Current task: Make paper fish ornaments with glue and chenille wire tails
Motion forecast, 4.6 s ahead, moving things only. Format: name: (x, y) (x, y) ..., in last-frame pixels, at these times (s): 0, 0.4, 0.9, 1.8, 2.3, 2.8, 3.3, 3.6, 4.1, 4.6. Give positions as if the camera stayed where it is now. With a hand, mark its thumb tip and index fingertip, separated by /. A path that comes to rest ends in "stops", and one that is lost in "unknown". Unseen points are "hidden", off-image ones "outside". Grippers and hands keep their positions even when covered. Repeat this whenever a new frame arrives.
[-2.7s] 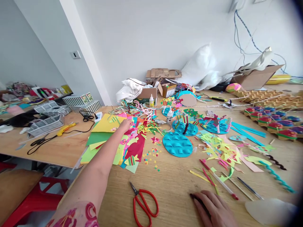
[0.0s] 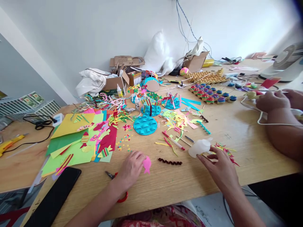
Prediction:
pink paper fish: (147, 164) (147, 164) (146, 164) (146, 164) (146, 164) (148, 157) (137, 158) (139, 160) (144, 162) (150, 164)
white squeeze glue bottle with yellow label: (199, 148) (198, 147) (162, 163) (183, 150) (170, 150) (181, 145) (183, 147) (183, 147) (185, 147) (179, 149)
left hand: (143, 163)/(148, 161) (145, 167)/(149, 165) (161, 166)/(160, 153) (141, 168)/(144, 167) (136, 169)/(143, 164) (145, 165)/(150, 164) (131, 156)/(139, 154) (136, 156)/(140, 155) (139, 155)/(142, 156) (143, 167)/(147, 168)
right hand: (199, 154)/(206, 150) (189, 154)/(194, 147) (164, 169)/(157, 161) (186, 153)/(187, 145) (167, 151)/(171, 143) (186, 143)/(184, 140) (187, 144)/(185, 140) (188, 145)/(186, 141) (189, 146)/(189, 141) (181, 149)/(184, 143)

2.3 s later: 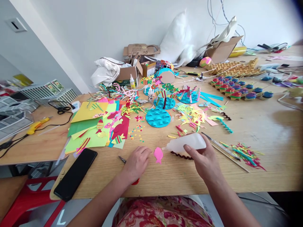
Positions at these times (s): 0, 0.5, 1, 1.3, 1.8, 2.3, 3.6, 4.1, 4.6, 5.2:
pink paper fish: (159, 154) (160, 149) (149, 148) (151, 150) (156, 153) (162, 155) stops
white squeeze glue bottle with yellow label: (187, 144) (200, 140) (202, 142) (202, 142) (204, 143) (198, 143) (197, 144) (189, 146) (179, 148) (178, 147)
left hand: (148, 158)/(155, 154) (157, 156)/(162, 156) (144, 145)/(151, 144) (148, 146)/(152, 146) (151, 145)/(154, 147) (155, 157)/(158, 158) (160, 159)/(164, 152) (159, 158)/(160, 153) (158, 164)/(164, 160) (159, 165)/(165, 160)
right hand: (184, 144)/(189, 136) (207, 138)/(204, 134) (208, 139)/(206, 135) (208, 140)/(207, 136) (210, 141)/(210, 136) (201, 144)/(204, 138) (193, 146)/(199, 137) (183, 150)/(188, 139) (173, 151)/(179, 144) (172, 149)/(177, 144)

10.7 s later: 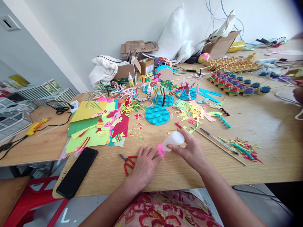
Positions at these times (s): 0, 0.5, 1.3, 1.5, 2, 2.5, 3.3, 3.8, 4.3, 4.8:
pink paper fish: (161, 151) (161, 151) (161, 151) (161, 151) hidden hidden (164, 157) (164, 156) (163, 152) (163, 152)
white squeeze glue bottle with yellow label: (173, 141) (175, 141) (192, 136) (192, 134) (203, 138) (211, 132) (215, 138) stops
dark brown wavy chenille wire: hidden hidden (183, 152) (183, 152) (183, 152) (183, 152) (183, 152) (183, 152) (181, 152) (173, 151)
left hand: (157, 162)/(165, 156) (157, 161)/(164, 156) (155, 161)/(162, 157) (154, 161)/(161, 156) (195, 149)/(197, 129) (208, 142)/(208, 127) (171, 144)/(175, 141) (165, 148)/(170, 145) (162, 147)/(166, 146) (166, 149)/(167, 149)
right hand: (168, 143)/(173, 139) (169, 143)/(175, 138) (201, 131)/(197, 130) (201, 130)/(198, 130) (207, 133)/(199, 131) (216, 144)/(214, 134) (209, 141)/(211, 134) (213, 144)/(215, 137) (180, 152)/(176, 152) (172, 150)/(173, 153)

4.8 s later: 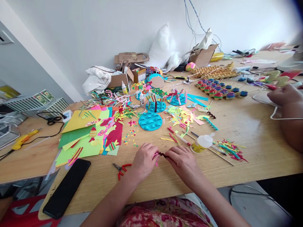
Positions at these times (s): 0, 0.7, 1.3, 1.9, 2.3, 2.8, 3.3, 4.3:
dark brown wavy chenille wire: (166, 156) (167, 155) (163, 156) (164, 156) (168, 157) (160, 157) stops
left hand: (159, 155)/(160, 155) (157, 153)/(159, 157) (160, 156)/(162, 156) (161, 155)/(161, 158) (164, 157)/(163, 159) (149, 158)/(154, 160) (151, 158)/(159, 156) (154, 159)/(159, 159)
right hand: (165, 155)/(165, 158) (162, 154)/(162, 156) (163, 155)/(163, 159) (164, 155)/(163, 158) (166, 155)/(167, 159) (161, 156)/(159, 157) stops

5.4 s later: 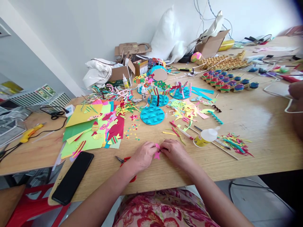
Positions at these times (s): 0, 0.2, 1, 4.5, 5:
dark brown wavy chenille wire: (160, 150) (160, 150) (162, 150) (169, 149) (169, 149)
left hand: (154, 151)/(161, 152) (151, 150)/(161, 151) (146, 149)/(155, 146) (141, 138)/(145, 139) (144, 138)/(147, 140)

